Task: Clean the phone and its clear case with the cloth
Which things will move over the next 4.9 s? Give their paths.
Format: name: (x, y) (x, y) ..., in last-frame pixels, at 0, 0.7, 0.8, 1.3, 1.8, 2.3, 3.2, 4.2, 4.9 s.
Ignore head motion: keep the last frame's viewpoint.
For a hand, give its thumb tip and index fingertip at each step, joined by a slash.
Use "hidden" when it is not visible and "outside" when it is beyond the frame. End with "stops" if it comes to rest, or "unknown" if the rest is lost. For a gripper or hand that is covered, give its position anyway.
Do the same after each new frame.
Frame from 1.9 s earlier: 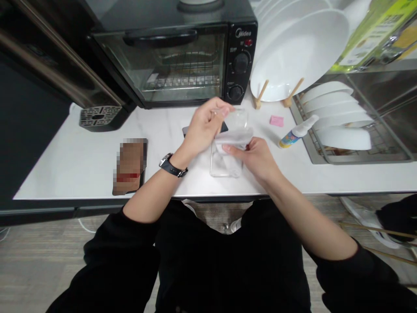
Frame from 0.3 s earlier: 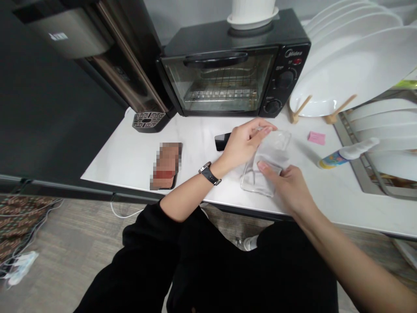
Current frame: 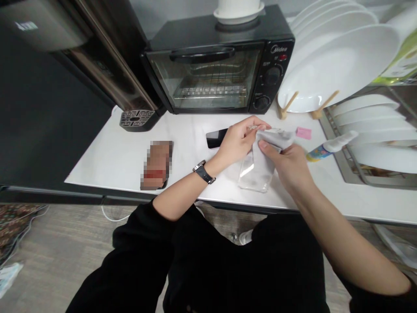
clear phone case: (260, 162) (255, 146) (260, 161) (266, 160) (259, 156) (253, 146) (256, 159) (240, 187) (237, 172)
light grey cleaning cloth: (270, 150) (254, 165) (263, 149) (264, 153) (259, 153) (244, 174) (254, 166) (264, 177) (335, 171)
left hand: (266, 119)/(264, 127) (258, 112)/(257, 119) (268, 120)/(265, 127) (274, 125)/(266, 131) (265, 119)/(262, 124) (257, 109)/(254, 117) (272, 124)/(265, 129) (230, 175)/(240, 176) (213, 163)/(210, 164)
right hand: (255, 147)/(253, 143) (241, 167)/(240, 162) (249, 153)/(248, 148) (250, 152)/(249, 151) (248, 154)/(245, 155) (239, 166)/(234, 165) (253, 163)/(247, 162) (252, 183)/(252, 184) (325, 161)/(314, 181)

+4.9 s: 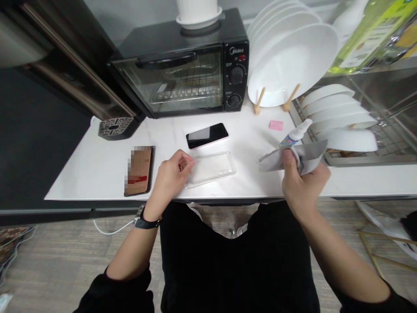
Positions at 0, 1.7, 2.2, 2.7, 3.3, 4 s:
clear phone case: (210, 169) (205, 176) stops
light grey cleaning cloth: (295, 157) (214, 150) (233, 128) (217, 150) (222, 149) (214, 158)
pink smartphone: (207, 136) hidden (226, 150) (228, 148) (226, 148) (221, 139)
right hand: (284, 149)/(282, 169) (219, 171)/(212, 145) (222, 161)/(225, 128) (216, 186)/(213, 148) (215, 187)/(213, 145) (216, 206)/(211, 155)

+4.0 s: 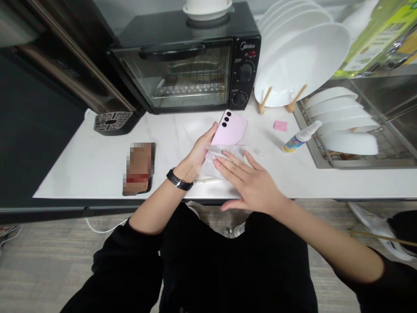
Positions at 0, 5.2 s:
light grey cleaning cloth: (220, 157) (236, 141)
pink smartphone: (227, 137) (231, 156)
left hand: (220, 124)/(240, 128) (235, 142)/(245, 148)
right hand: (221, 207)/(218, 154) (232, 151)/(231, 122)

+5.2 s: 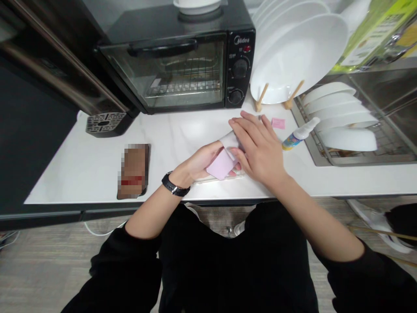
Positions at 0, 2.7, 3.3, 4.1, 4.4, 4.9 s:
light grey cleaning cloth: (232, 141) (214, 154) (254, 114) (239, 135) (238, 139) (239, 135)
pink smartphone: (227, 156) hidden (242, 114) (233, 129) (232, 135) (233, 134)
right hand: (228, 151)/(225, 121) (224, 157)/(216, 150) (251, 119)/(244, 115) (252, 143)/(252, 116) (251, 145)/(253, 117) (245, 148)/(253, 115)

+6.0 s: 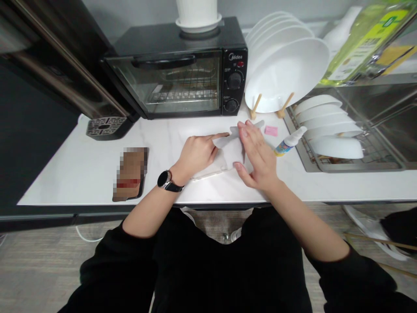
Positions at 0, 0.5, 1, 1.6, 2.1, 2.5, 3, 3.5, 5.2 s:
light grey cleaning cloth: (233, 145) (228, 151) (256, 134) (249, 138) (240, 142) (266, 130) (233, 135) (214, 142) (250, 139)
pink smartphone: (229, 136) (234, 136) (239, 137) (237, 139) (231, 143) (240, 126) (226, 139) (232, 137) (232, 143)
left hand: (215, 145)/(227, 133) (224, 151)/(226, 147) (229, 149)/(226, 143) (231, 150)/(224, 150) (231, 150)/(222, 146) (226, 140)/(226, 134) (229, 144)/(224, 151) (227, 145)/(223, 149) (230, 150)/(231, 145)
right hand: (237, 164)/(244, 129) (242, 156)/(233, 147) (266, 128)/(260, 124) (257, 142)/(256, 125) (251, 138)/(246, 132) (266, 128)/(262, 139) (241, 144)/(234, 127) (234, 150)/(226, 128) (258, 143)/(254, 121)

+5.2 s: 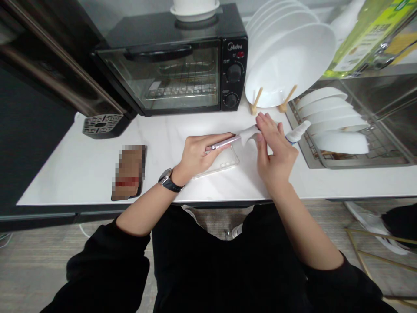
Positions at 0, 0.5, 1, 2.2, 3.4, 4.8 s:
light grey cleaning cloth: (250, 135) (234, 140) (205, 148) (201, 148) (205, 149) (211, 147)
pink smartphone: (232, 140) (225, 143) (242, 133) (240, 129) (239, 133) hidden
left hand: (230, 147)/(230, 141) (227, 149)/(223, 149) (223, 153)/(219, 151) (221, 150)/(220, 146) (225, 150)/(221, 150) unknown
right hand: (258, 140)/(254, 116) (249, 144)/(241, 120) (231, 152)/(220, 130) (228, 151)/(210, 129) (232, 150)/(211, 130) (232, 151)/(218, 137)

